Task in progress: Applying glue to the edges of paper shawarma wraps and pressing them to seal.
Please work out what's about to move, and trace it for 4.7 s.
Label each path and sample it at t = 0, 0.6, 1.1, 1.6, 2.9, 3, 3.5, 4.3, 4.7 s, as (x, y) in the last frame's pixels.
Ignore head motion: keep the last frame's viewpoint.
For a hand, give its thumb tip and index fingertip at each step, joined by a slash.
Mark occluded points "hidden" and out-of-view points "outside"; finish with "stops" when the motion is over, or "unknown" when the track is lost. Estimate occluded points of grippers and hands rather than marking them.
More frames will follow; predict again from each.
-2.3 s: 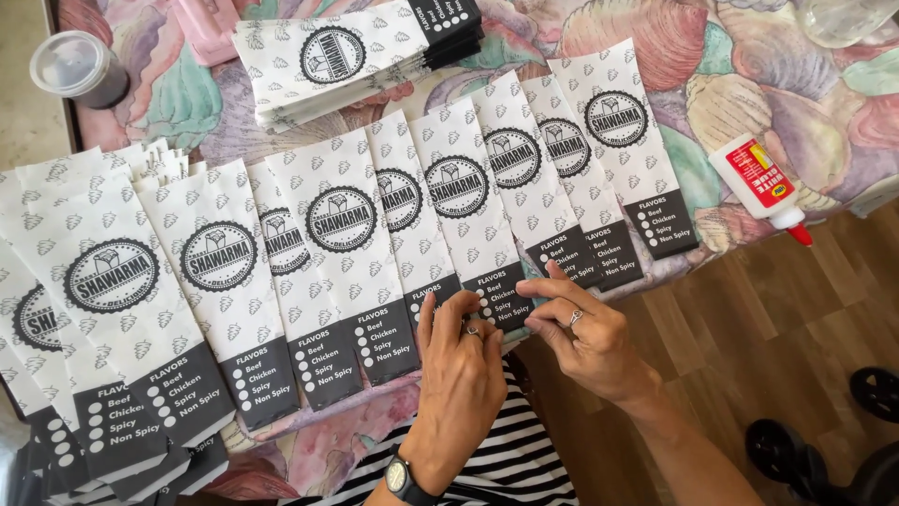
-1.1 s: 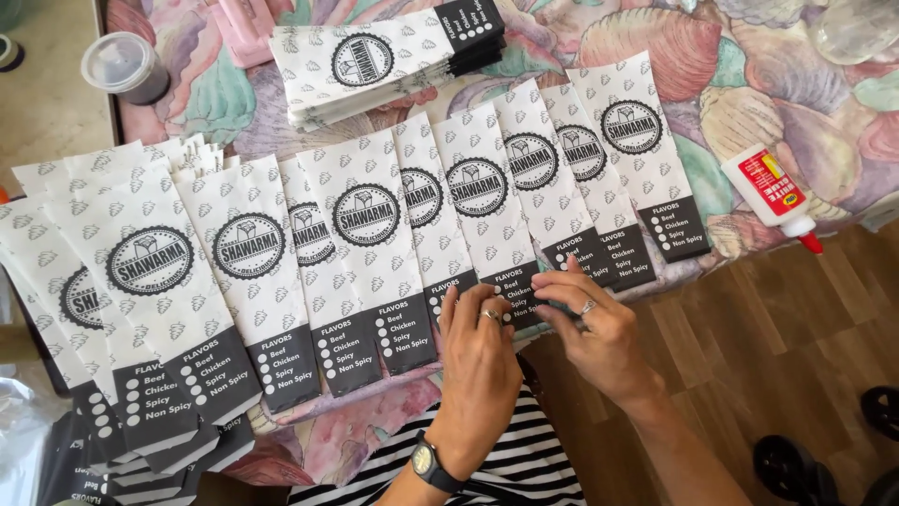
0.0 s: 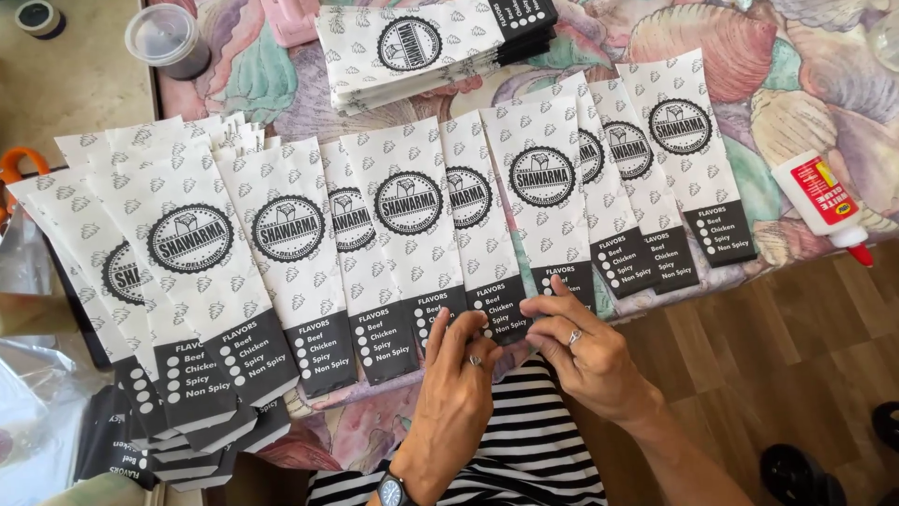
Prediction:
left hand: (494, 352)/(485, 367) (475, 345)/(486, 357) (485, 338)/(488, 352) (464, 340)/(483, 323) (472, 345)/(488, 329) (462, 374)/(492, 320) (430, 375)/(431, 337) (421, 373)/(439, 361) (440, 359)/(433, 365)
right hand: (532, 334)/(527, 333) (531, 329)/(532, 333) (527, 326)/(539, 333) (528, 322)/(522, 309) (525, 319)/(520, 306) (535, 315)/(520, 303) (497, 346)/(480, 319) (494, 354)/(483, 349) (479, 341)/(488, 341)

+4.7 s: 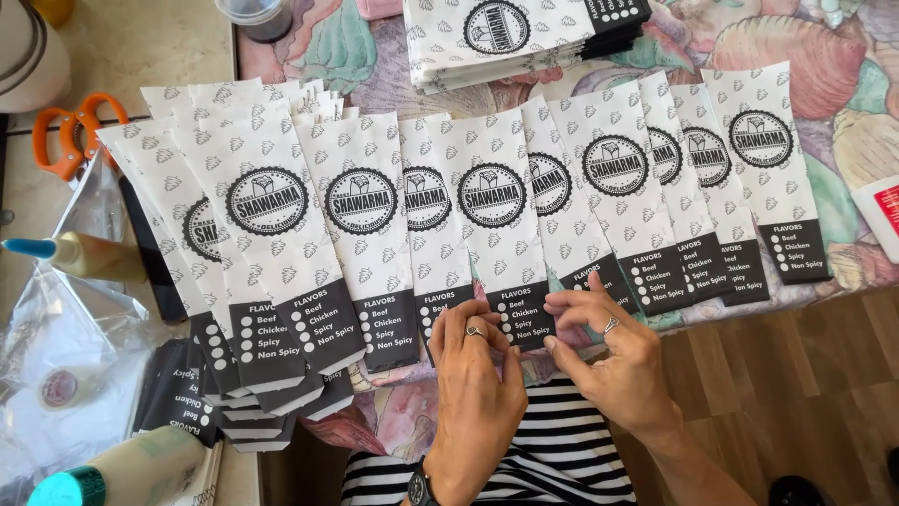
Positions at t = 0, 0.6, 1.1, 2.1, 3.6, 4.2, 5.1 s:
shawarma paper wrap: (501, 231) (493, 233) (485, 235) (511, 206) stops
shawarma paper wrap: (433, 236) (433, 236) (433, 236) (457, 238) (457, 242) (467, 239) (494, 238)
shawarma paper wrap: (369, 239) (369, 239) (369, 239) (369, 239) (369, 239) (371, 238) (436, 243)
left hand: (504, 347)/(501, 352) (528, 338)/(510, 320) (493, 362)/(513, 322) (467, 366)/(471, 352) (456, 352)/(466, 336) (425, 332)/(407, 312) (437, 378)/(439, 367)
right hand: (547, 332)/(560, 333) (549, 333)/(547, 325) (550, 328)/(541, 321) (514, 362)/(506, 347) (481, 351)/(497, 327) (493, 354)/(484, 333) (494, 367)/(478, 356)

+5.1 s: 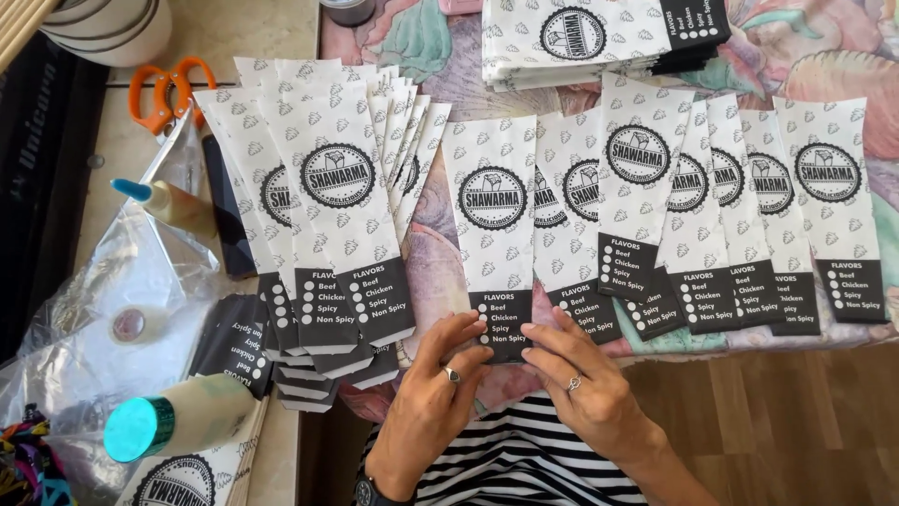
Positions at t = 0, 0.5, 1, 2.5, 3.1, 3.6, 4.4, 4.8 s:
shawarma paper wrap: (496, 236) (495, 234) (496, 235) (527, 204) hidden hidden hidden hidden
bunch of shawarma paper wraps: (735, 215) (735, 215) (735, 215) (668, 217) (621, 231) (608, 243) (567, 210) (604, 198)
left hand: (484, 366)/(488, 355) (488, 348)/(482, 355) (473, 351)/(475, 333) (594, 265)/(537, 213) (617, 272)/(557, 211) (599, 254)/(545, 207) (530, 217)/(511, 196) (630, 233)/(617, 171)
right hand: (538, 364)/(524, 351) (526, 346)/(527, 344) (521, 340)/(517, 328) (713, 267)/(761, 224) (624, 268)/(710, 196) (606, 264)/(692, 175) (678, 307)/(692, 229) (648, 277)/(729, 229)

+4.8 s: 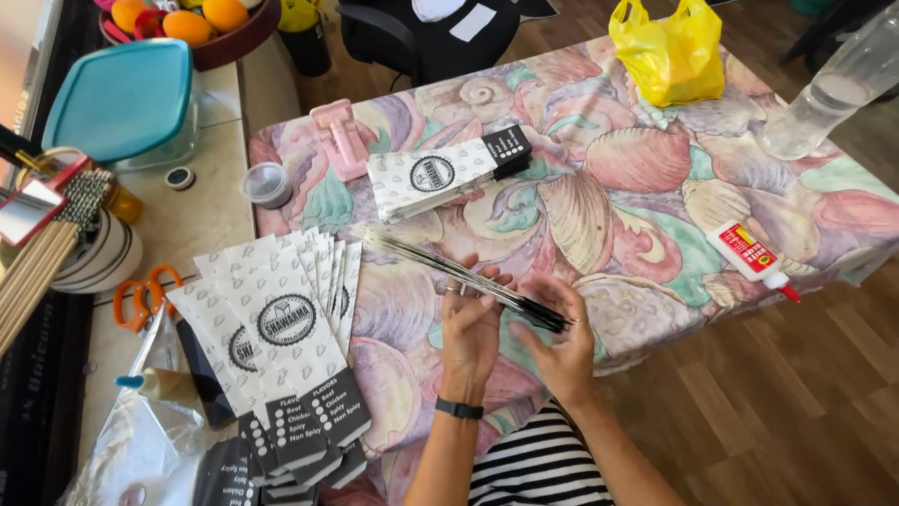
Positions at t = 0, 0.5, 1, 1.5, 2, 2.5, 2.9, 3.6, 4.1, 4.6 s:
bunch of shawarma paper wraps: (471, 280) (499, 284) (499, 284) (499, 284) (499, 277) (504, 285) (483, 278) (505, 300) (507, 281) (488, 280)
left hand: (492, 298)/(475, 258) (476, 345)/(453, 306) (486, 412)/(482, 396) (469, 410)/(465, 412) (452, 294)/(413, 276) (458, 292)/(483, 217) (423, 310)/(383, 240) (447, 313)/(422, 265) (450, 326)/(439, 283) (448, 331)/(440, 287)
right hand: (512, 325)/(548, 278) (551, 335)/(563, 321) (583, 369)/(551, 360) (576, 370)/(573, 364) (562, 311)/(572, 237) (545, 319)/(548, 274) (547, 298)/(541, 279) (590, 303)/(592, 247) (602, 285)/(601, 233) (511, 325)/(485, 257)

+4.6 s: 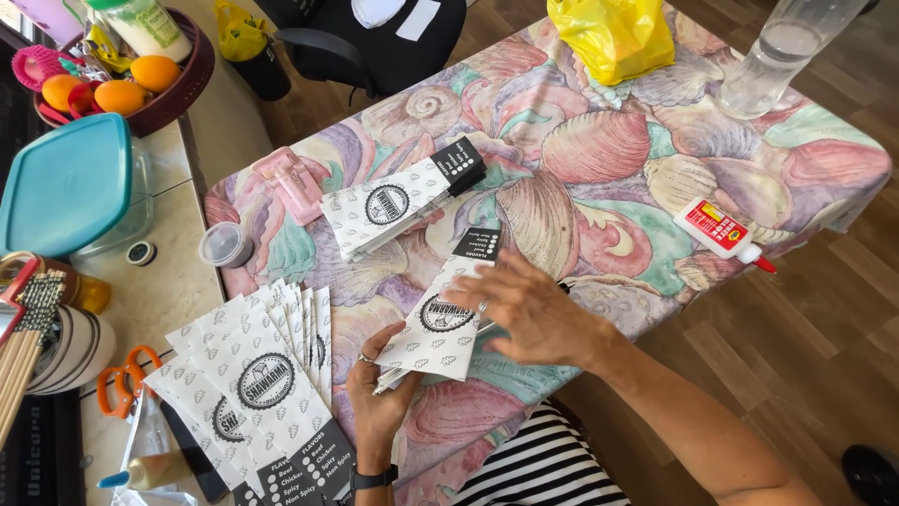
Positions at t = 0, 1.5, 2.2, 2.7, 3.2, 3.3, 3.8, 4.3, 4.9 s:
bunch of shawarma paper wraps: (447, 316) (472, 323) (477, 330) (478, 329) (478, 331) (477, 334) (471, 328) (471, 339) (469, 346)
left hand: (419, 369)/(403, 329) (433, 355)/(398, 316) (437, 366)/(399, 321) (436, 361)/(403, 322) (434, 360)/(407, 324) (433, 357)/(409, 326) (432, 356)/(418, 338) (420, 365)/(403, 334) (422, 367)/(402, 333)
right hand: (480, 353)/(439, 295) (566, 281)/(564, 271) (588, 305)/(577, 281) (590, 288)/(593, 284) (584, 334)/(576, 277) (571, 326)/(572, 279) (569, 306)/(566, 284) (576, 298)/(571, 293) (565, 307)/(562, 296)

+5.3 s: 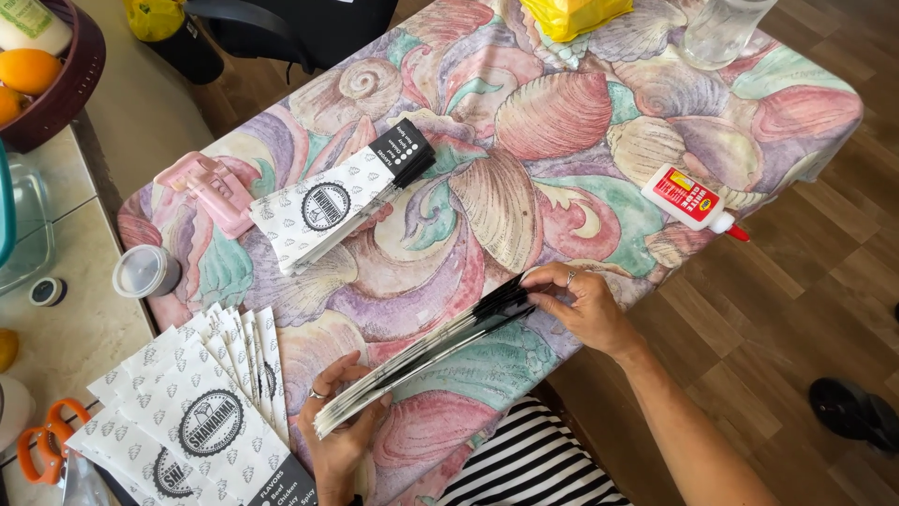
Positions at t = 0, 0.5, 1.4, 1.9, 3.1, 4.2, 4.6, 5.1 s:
left hand: (385, 393)/(354, 355) (381, 388)/(358, 357) (394, 395)/(361, 358) (383, 392)/(362, 357) (382, 387)/(364, 360) (381, 386)/(365, 359) (379, 385)/(365, 358) (381, 386)/(333, 359)
right hand: (530, 301)/(523, 284) (543, 290)/(530, 276) (537, 315)/(530, 285) (549, 298)/(537, 289) (544, 295)/(536, 286) (529, 313)/(519, 292) (526, 310)/(525, 298) (525, 306)/(520, 263)

